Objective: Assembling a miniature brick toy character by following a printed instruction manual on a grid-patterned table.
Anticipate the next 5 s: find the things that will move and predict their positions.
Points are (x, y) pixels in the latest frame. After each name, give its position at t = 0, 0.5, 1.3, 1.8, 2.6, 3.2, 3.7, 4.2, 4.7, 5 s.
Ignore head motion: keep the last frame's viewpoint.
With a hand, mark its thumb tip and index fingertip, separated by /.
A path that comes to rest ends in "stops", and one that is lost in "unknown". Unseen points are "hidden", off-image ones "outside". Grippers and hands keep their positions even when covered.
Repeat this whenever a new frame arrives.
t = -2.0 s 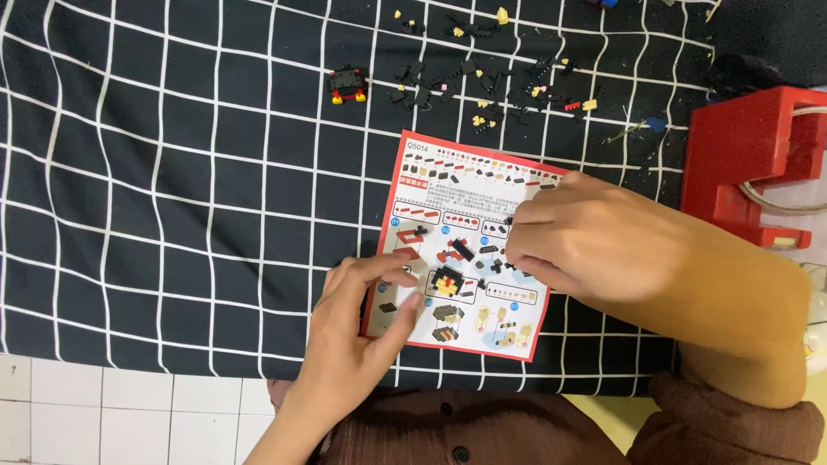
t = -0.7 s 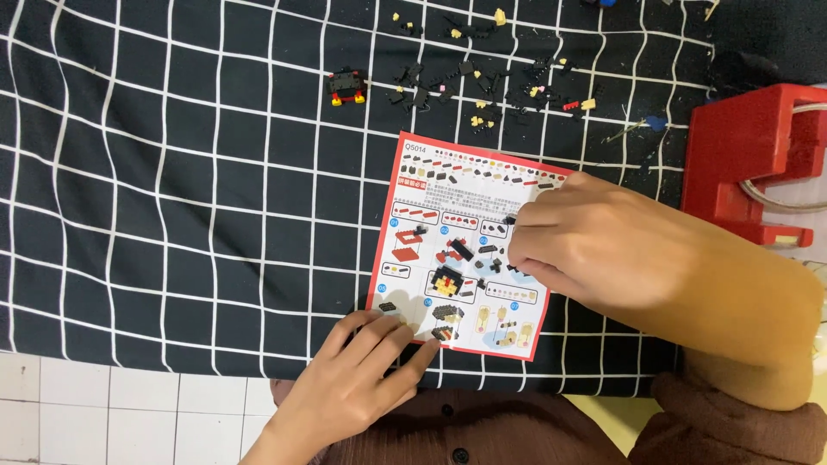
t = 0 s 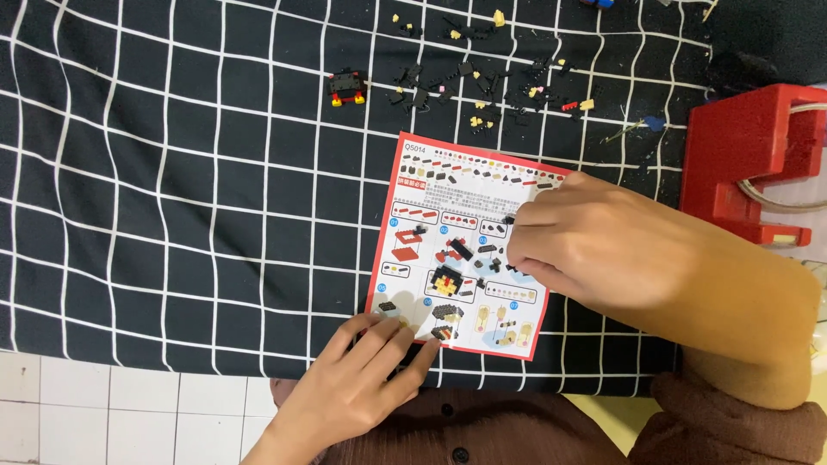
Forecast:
left hand: (424, 361)/(431, 346) (427, 363)/(432, 346) (428, 364)/(430, 346) (426, 363)/(431, 346) (424, 362)/(431, 344) (421, 355)/(441, 326) stops

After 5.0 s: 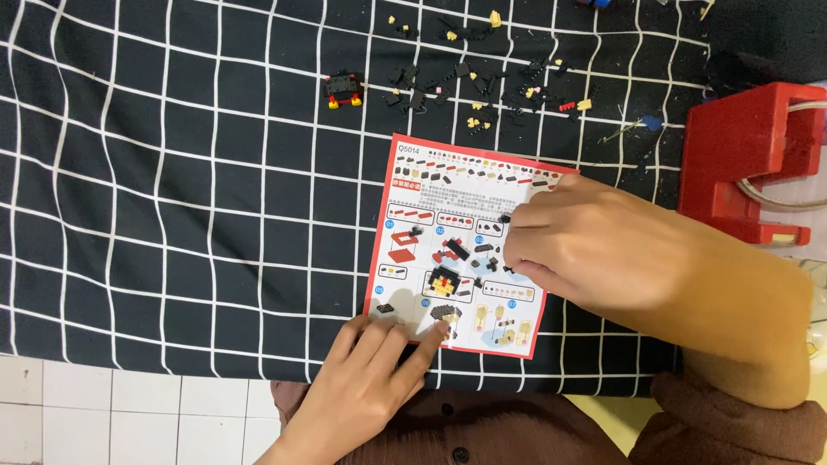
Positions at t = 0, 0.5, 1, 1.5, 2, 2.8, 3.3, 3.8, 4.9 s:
small black brick: hidden hidden hidden hidden hidden (480, 283) (462, 295) (453, 297) (472, 307)
left hand: (418, 353)/(444, 321) (416, 351)/(446, 321) (451, 323)/(427, 296) (419, 272)/(402, 267) (424, 289)/(438, 255) (425, 293)/(454, 289) (432, 299)/(440, 296) (434, 294)/(432, 290) (430, 290)/(434, 286)
right hand: (516, 260)/(554, 281) (471, 278)/(514, 295) (441, 304)/(465, 309) (479, 244)/(487, 252) (534, 257)/(522, 281) (496, 301)/(491, 286) (470, 312)/(467, 308) (466, 310)/(454, 303) (480, 320)/(474, 303)

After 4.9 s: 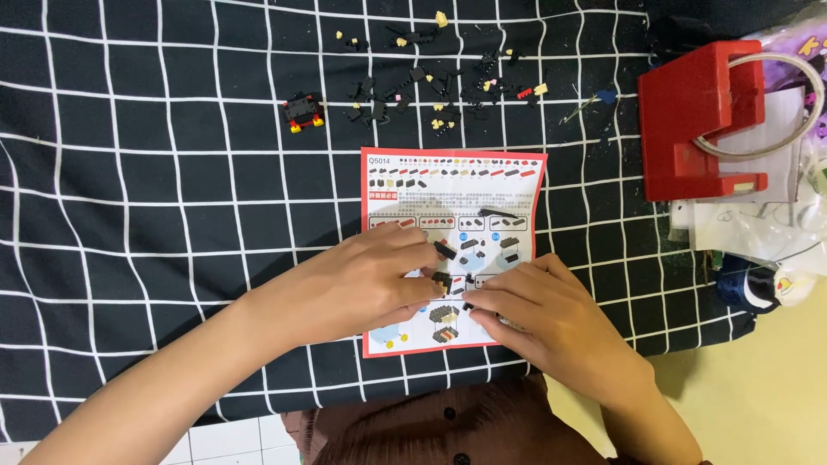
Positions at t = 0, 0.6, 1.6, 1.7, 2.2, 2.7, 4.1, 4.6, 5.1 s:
small black brick: (468, 306) (458, 296) (447, 296) (447, 296) (470, 301) (467, 301) (470, 298) (457, 295) (453, 297)
right hand: (478, 318)/(468, 303) (470, 306)/(467, 300) (456, 302)/(453, 294) (457, 302)/(454, 296) (486, 310)/(477, 305) (474, 308)/(481, 308) (474, 306)/(477, 301) (470, 303)/(467, 294) (461, 310)/(457, 298)

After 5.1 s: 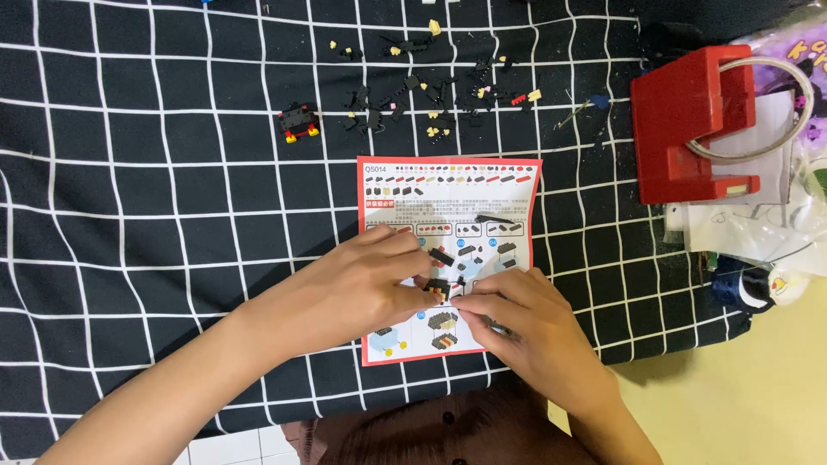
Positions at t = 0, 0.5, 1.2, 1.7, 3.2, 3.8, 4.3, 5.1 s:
right hand: (461, 317)/(457, 305) (467, 319)/(458, 304) (458, 302)/(449, 291) stops

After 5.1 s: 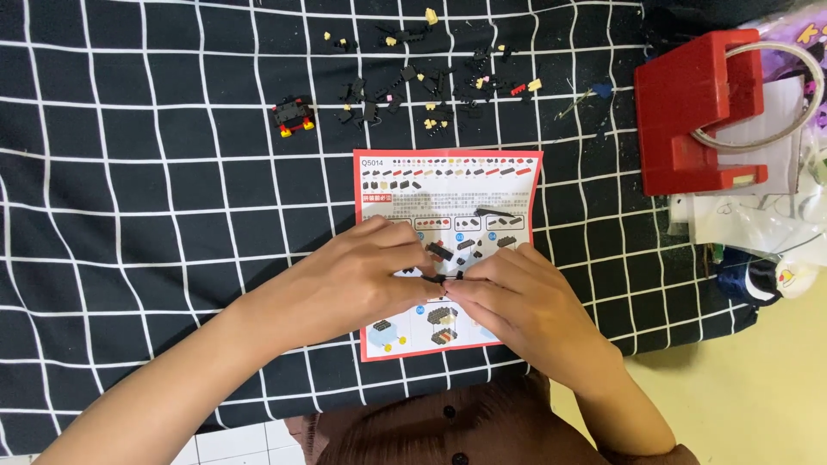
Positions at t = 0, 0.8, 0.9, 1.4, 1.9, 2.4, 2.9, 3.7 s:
right hand: (459, 296)/(449, 287) (458, 298)/(450, 291) (458, 301)/(450, 292) (459, 303)/(450, 293) (461, 304)/(452, 294) (462, 304)/(452, 293) (462, 306)/(452, 293) (472, 317)/(461, 302)

